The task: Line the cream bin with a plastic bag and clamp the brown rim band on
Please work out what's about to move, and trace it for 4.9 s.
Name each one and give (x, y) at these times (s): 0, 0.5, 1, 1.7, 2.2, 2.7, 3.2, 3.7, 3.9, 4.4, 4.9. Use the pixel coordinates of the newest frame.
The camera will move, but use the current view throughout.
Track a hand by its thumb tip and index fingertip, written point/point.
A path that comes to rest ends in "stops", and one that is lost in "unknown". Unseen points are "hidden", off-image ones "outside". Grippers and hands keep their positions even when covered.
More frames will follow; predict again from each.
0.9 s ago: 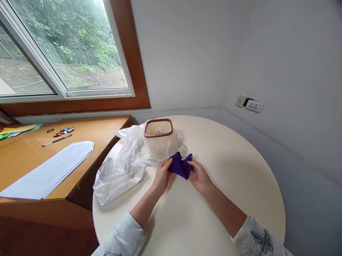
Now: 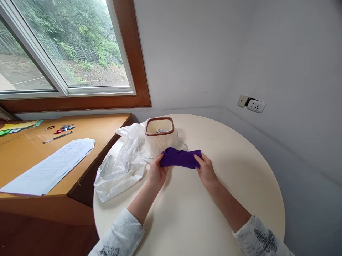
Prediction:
purple cloth: (181, 159) (185, 163) (185, 161) (180, 159) (181, 159) (185, 160) (192, 162) (191, 160) stops
left hand: (164, 154)/(166, 153) (173, 160)/(172, 152) (171, 157)/(173, 156) (164, 158)/(166, 157) (165, 157)/(167, 157) (168, 162)/(170, 164) (177, 170)/(176, 173) (176, 162)/(174, 166) (176, 162)/(175, 166) (173, 162)/(171, 166) (173, 161)/(169, 166)
right hand: (194, 155)/(193, 156) (197, 154)/(197, 149) (197, 154)/(196, 154) (194, 157)/(193, 159) (196, 155)/(195, 156) (201, 152)/(199, 152) (206, 151)/(205, 150) (206, 150)/(205, 149) stops

